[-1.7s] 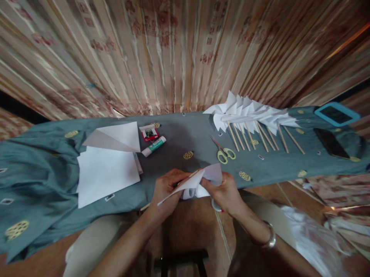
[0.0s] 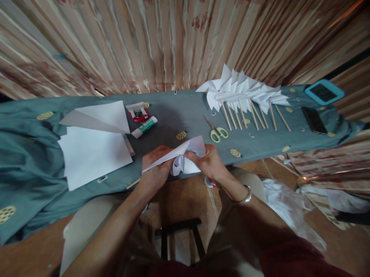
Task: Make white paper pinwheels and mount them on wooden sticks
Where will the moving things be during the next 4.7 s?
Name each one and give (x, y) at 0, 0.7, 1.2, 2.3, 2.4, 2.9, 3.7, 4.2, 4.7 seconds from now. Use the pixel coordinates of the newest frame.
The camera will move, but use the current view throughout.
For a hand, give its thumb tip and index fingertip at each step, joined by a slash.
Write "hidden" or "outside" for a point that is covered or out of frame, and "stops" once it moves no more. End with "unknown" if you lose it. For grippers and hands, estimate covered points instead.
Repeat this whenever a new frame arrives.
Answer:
white paper pinwheel: (183, 155) (182, 154) (183, 151) (187, 147) stops
wooden stick: (154, 169) (151, 172) (153, 167) (161, 163) (161, 163) (160, 164) (158, 166) stops
left hand: (175, 153)/(178, 160) (173, 154)/(178, 157) (174, 152)/(175, 159) (175, 156)/(174, 166) (175, 156)/(173, 167) (175, 156)/(175, 163) stops
right hand: (183, 153)/(188, 158) (179, 152)/(187, 159) (179, 153)/(185, 154) (188, 149)/(187, 149) (188, 150)/(187, 149) (188, 148)/(189, 150) (188, 150)/(193, 154) (186, 149)/(190, 153) (186, 149)/(188, 152)

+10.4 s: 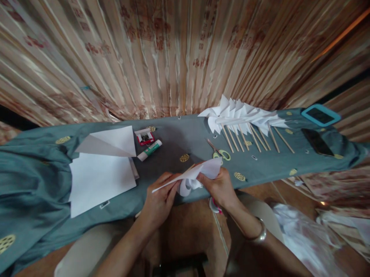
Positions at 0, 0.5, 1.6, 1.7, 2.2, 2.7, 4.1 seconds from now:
white paper pinwheel: (192, 176) (194, 176) (195, 178) (195, 178) (194, 178) (195, 177) (194, 188)
wooden stick: (166, 189) (167, 188) (168, 192) (168, 192) (166, 195) (168, 191) (163, 197)
right hand: (191, 174)/(193, 172) (193, 175)/(191, 172) (192, 179)/(199, 181) (191, 179)/(197, 181) (190, 178)/(194, 179) (192, 178)/(197, 180) (193, 182)/(185, 172)

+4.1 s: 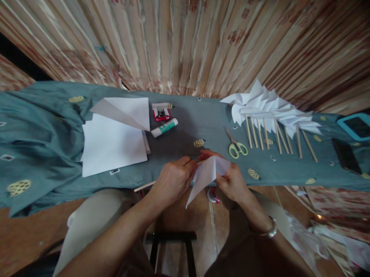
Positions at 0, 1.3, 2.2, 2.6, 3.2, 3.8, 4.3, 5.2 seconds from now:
white paper pinwheel: (207, 174) (204, 167) (202, 166) (206, 161) (210, 154) (214, 149) (208, 132) (196, 117)
wooden stick: (172, 175) (171, 175) (169, 175) (173, 168) (179, 165) (187, 160) (193, 152) (186, 157)
left hand: (193, 169)/(194, 171) (193, 171)/(193, 169) (192, 171)/(193, 168) (193, 165)/(196, 161) (192, 161)/(191, 166) (194, 161)/(193, 162) (198, 155)/(194, 150) (195, 148)/(191, 143)
right hand: (207, 167)/(200, 155) (206, 164)/(201, 165) (202, 162)/(199, 165) (208, 158)/(209, 165) (212, 156)/(208, 153) (225, 148)/(225, 132) (246, 137)/(238, 129) (177, 177)/(178, 181)

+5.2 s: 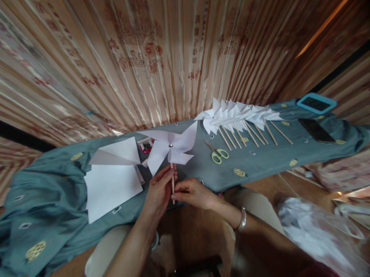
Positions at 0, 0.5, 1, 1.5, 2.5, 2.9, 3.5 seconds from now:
white paper pinwheel: (171, 145) (174, 144) (195, 155) (195, 155) (173, 142) (178, 141) (175, 137)
wooden stick: (173, 178) (175, 178) (188, 190) (189, 190) (176, 179) (178, 176) (180, 172)
left hand: (176, 170)/(174, 166) (179, 172)/(177, 167) (193, 184)/(193, 180) (194, 185)/(195, 181) (179, 173)/(174, 167) (182, 176)/(178, 170) (185, 179)/(181, 175)
right hand: (171, 198)/(173, 202) (192, 174)/(187, 175) (207, 159)/(199, 141) (199, 161)/(195, 146) (188, 181)/(189, 185) (175, 196)/(178, 199) (190, 180)/(191, 188)

